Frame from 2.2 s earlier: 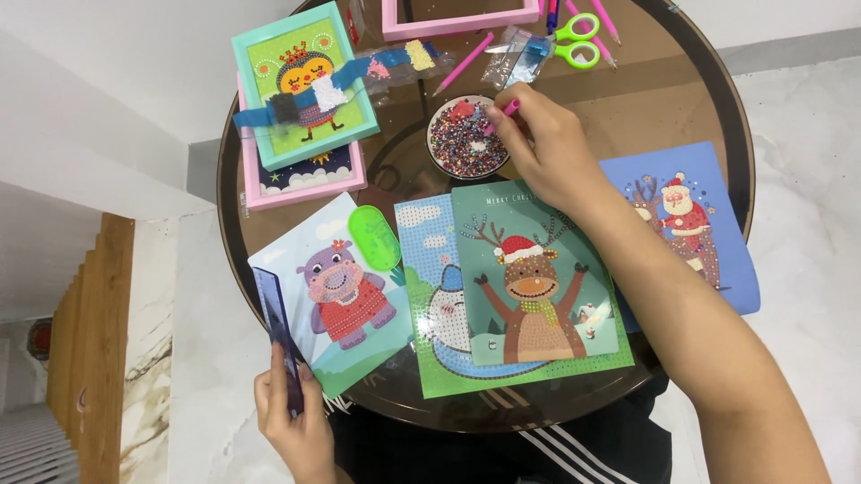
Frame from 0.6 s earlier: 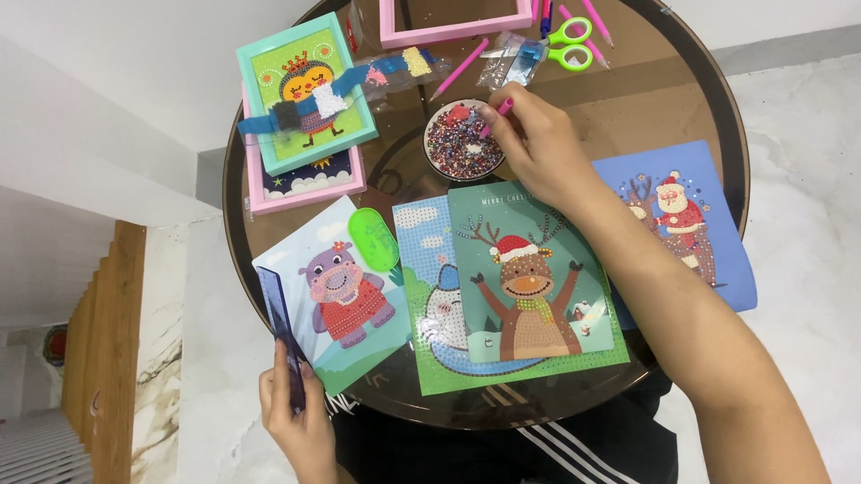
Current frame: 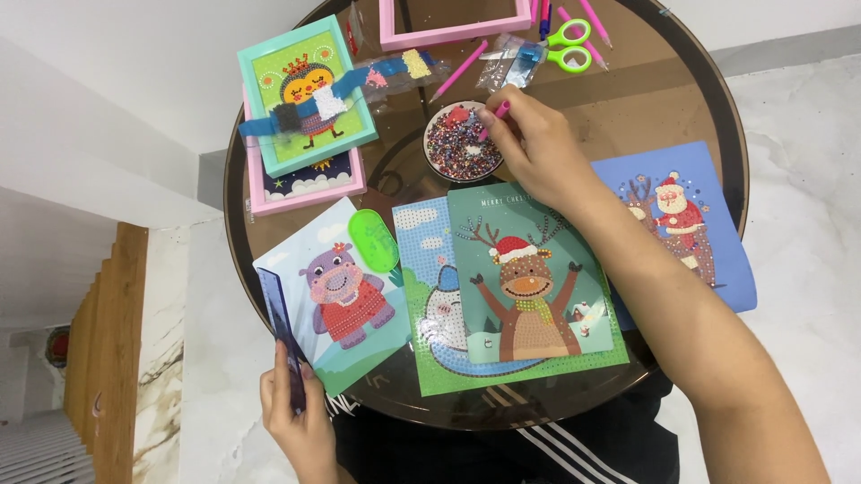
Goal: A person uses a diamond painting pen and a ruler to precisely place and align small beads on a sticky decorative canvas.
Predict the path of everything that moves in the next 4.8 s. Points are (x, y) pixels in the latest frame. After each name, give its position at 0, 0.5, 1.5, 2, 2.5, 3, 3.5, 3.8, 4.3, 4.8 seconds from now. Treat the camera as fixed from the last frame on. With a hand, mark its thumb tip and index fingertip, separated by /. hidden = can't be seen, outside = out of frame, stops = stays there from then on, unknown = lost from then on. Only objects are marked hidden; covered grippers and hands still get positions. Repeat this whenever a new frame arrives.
pink diamond painting pen: (494, 121) (501, 112) (497, 115) (501, 114) (495, 119) (492, 122) (492, 120) (493, 121) (491, 122) (462, 158)
translucent purple ruler: (285, 347) (286, 347) (283, 344) (277, 383) (307, 374) (300, 375) (301, 386) (295, 391) (289, 391) (296, 394)
green plastic bead tray: (373, 241) (373, 241) (373, 241) (373, 241) (373, 241) (371, 244) (373, 250) (371, 255) (383, 267) (384, 269)
left hand: (307, 371)/(278, 345) (307, 370)/(278, 345) (304, 370)/(274, 344) (300, 383)/(260, 361) (329, 383)/(303, 356) (324, 384)/(293, 358) (318, 387)/(290, 357) (311, 392)/(282, 358) (307, 393)/(280, 358) (308, 391)/(287, 354)
right hand: (484, 116)/(491, 125) (495, 101)/(503, 114) (501, 103)/(499, 108) (505, 101)/(502, 107) (497, 108)/(497, 115) (494, 112)/(494, 118) (497, 112)/(494, 118) (497, 112)/(495, 116) (495, 114)/(492, 118) (464, 151)/(461, 153)

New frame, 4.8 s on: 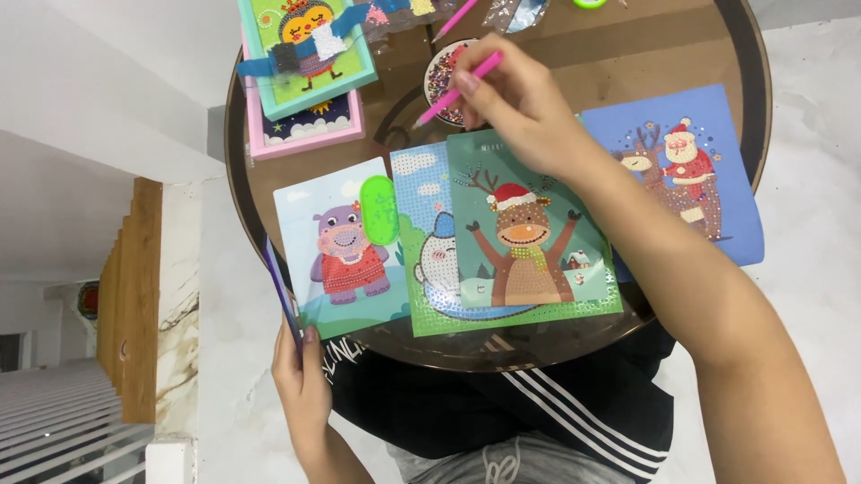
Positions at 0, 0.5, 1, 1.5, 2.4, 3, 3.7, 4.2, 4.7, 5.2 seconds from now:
pink diamond painting pen: (460, 89) (418, 148) (413, 153) (410, 159) (411, 154) (412, 154) (411, 159) (405, 175) (403, 178) (405, 169)
translucent purple ruler: (296, 332) (292, 330) (263, 331) (276, 327) (286, 309) (329, 282) (329, 280) (261, 331) (259, 327) (264, 321)
hippo picture canvas: (343, 247) (343, 250) (343, 252) (343, 252) (332, 256) (334, 257) (330, 260) (318, 264) stops
left hand: (307, 330)/(287, 295) (303, 331)/(285, 300) (290, 328)/(280, 321) (305, 318)/(295, 327) (301, 310)/(321, 298) (339, 261)/(362, 263) (340, 262)/(364, 258) (288, 309)/(271, 321) (288, 308)/(275, 317) (278, 310)/(304, 288)
right hand: (462, 81)/(459, 84) (423, 149)/(414, 149) (418, 154)/(409, 157) (417, 162)/(403, 163) (419, 157)/(405, 157) (419, 153)/(403, 148) (415, 161)/(400, 157) (415, 179)/(397, 178) (412, 186)/(390, 182) (418, 174)/(397, 169)

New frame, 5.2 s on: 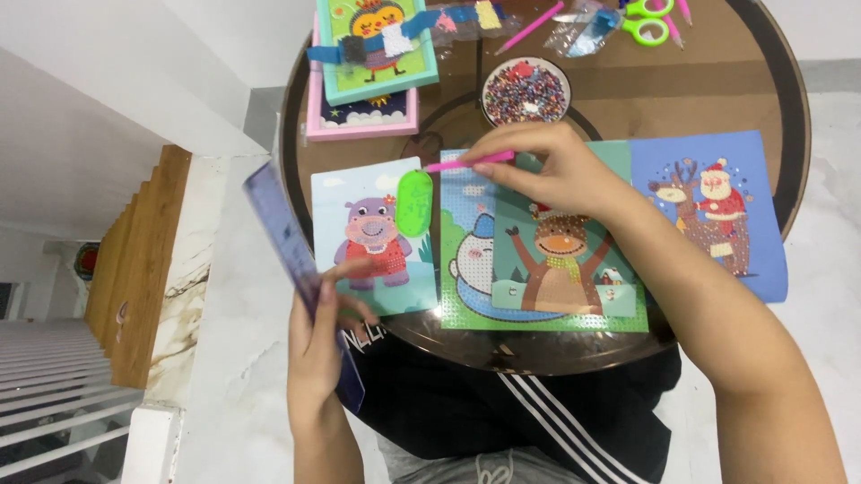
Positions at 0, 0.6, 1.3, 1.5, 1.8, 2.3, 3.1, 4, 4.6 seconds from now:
translucent purple ruler: (308, 288) (370, 266) (377, 263) (379, 263) (383, 264) (290, 294) (299, 174) (335, 93) (346, 88)
left hand: (324, 278)/(347, 264) (381, 250)/(387, 220) (391, 244)/(408, 239) (392, 247)/(405, 226) (397, 249)/(409, 225) (317, 285)/(317, 291) (327, 164)/(311, 120) (385, 65)/(381, 36) (392, 81)/(397, 52)
right hand: (479, 169)/(460, 162) (480, 164)/(466, 157) (482, 161)/(466, 155) (482, 162)/(466, 155) (481, 163)/(466, 158) (473, 191)/(449, 179) (477, 177)/(458, 170) (482, 170)/(466, 163) (484, 171)/(466, 162)

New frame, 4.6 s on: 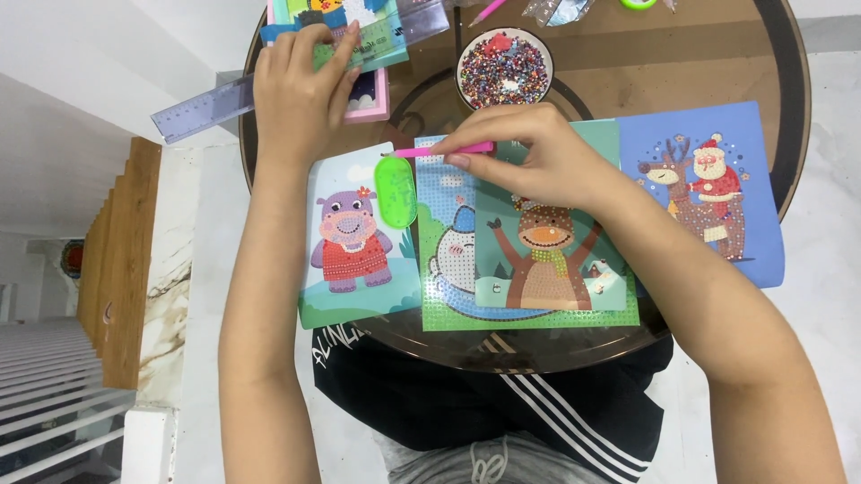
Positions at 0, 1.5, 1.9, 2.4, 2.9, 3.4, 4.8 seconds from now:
translucent purple ruler: (301, 71) (317, 77) (320, 76) (322, 76) (328, 77) (327, 77) (334, 95)
left hand: (354, 61)/(355, 28) (358, 69)/(359, 38) (357, 70)/(361, 40) (355, 72)/(362, 38) (355, 71)/(361, 36) (356, 73)/(363, 39) (362, 78)/(366, 45)

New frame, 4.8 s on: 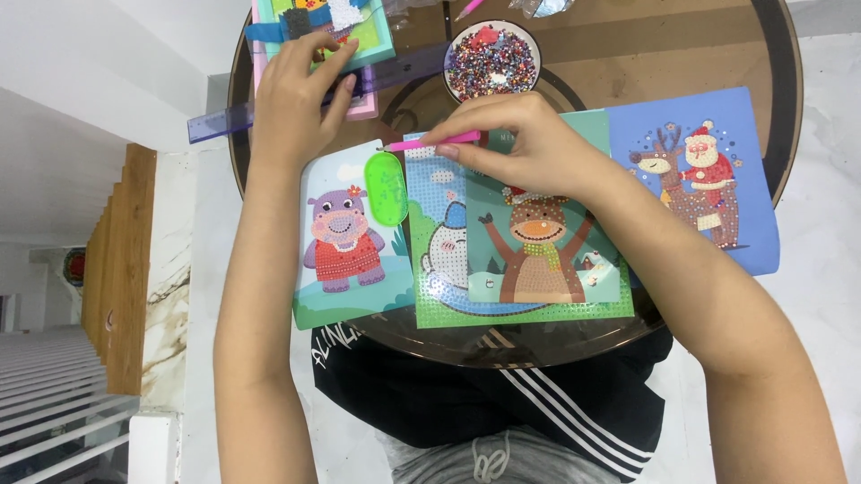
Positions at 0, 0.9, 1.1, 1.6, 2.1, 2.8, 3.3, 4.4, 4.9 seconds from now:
pink diamond painting pen: (430, 142) (430, 143) (429, 142) (425, 141) (429, 146) (267, 147) (254, 153) (306, 188) (315, 197)
left hand: (348, 76)/(351, 42) (343, 70)/(345, 43) (328, 59)/(336, 39) (346, 90)/(343, 68) (419, 155)/(421, 133) (297, 162)/(282, 143) (263, 163)/(266, 141) (329, 203)/(320, 182) (338, 212)/(331, 194)
right hand: (442, 152)/(422, 143) (443, 154)/(420, 144) (443, 154)/(420, 144) (440, 152)/(419, 145) (437, 154)/(415, 151) (438, 169)/(416, 90) (441, 156)/(417, 92) (439, 160)/(417, 103) (440, 160)/(417, 107)

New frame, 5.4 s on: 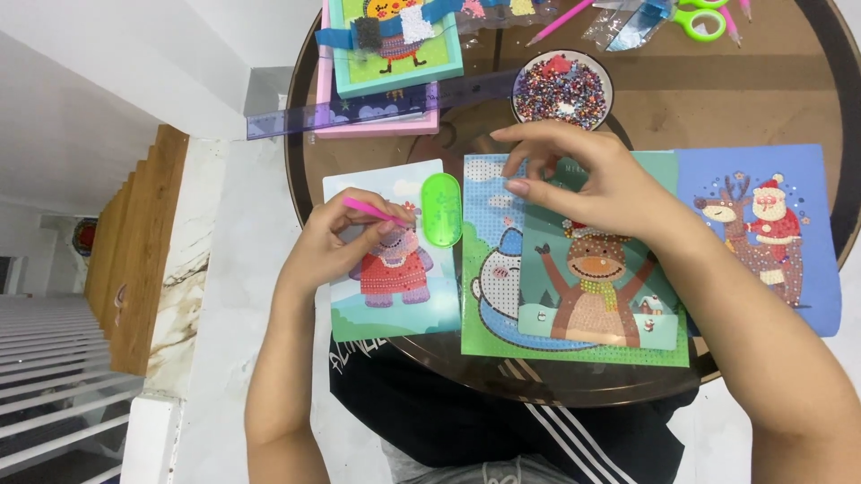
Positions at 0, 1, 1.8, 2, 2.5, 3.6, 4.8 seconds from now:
pink diamond painting pen: (378, 212) (381, 220) (333, 176) (330, 175) (330, 169) (329, 151) (323, 152)
left hand: (396, 229)/(394, 213) (394, 235)/(396, 220) (345, 190)/(347, 177) (341, 188)/(344, 175) (340, 179)/(338, 165) (341, 156)/(334, 147) (336, 154)/(329, 145)
right hand: (516, 186)/(497, 134) (515, 183)/(496, 138) (676, 53)/(665, 55) (702, 38)/(694, 51) (693, 26)/(686, 72) (706, 39)/(743, 104) (595, 246)/(695, 272)

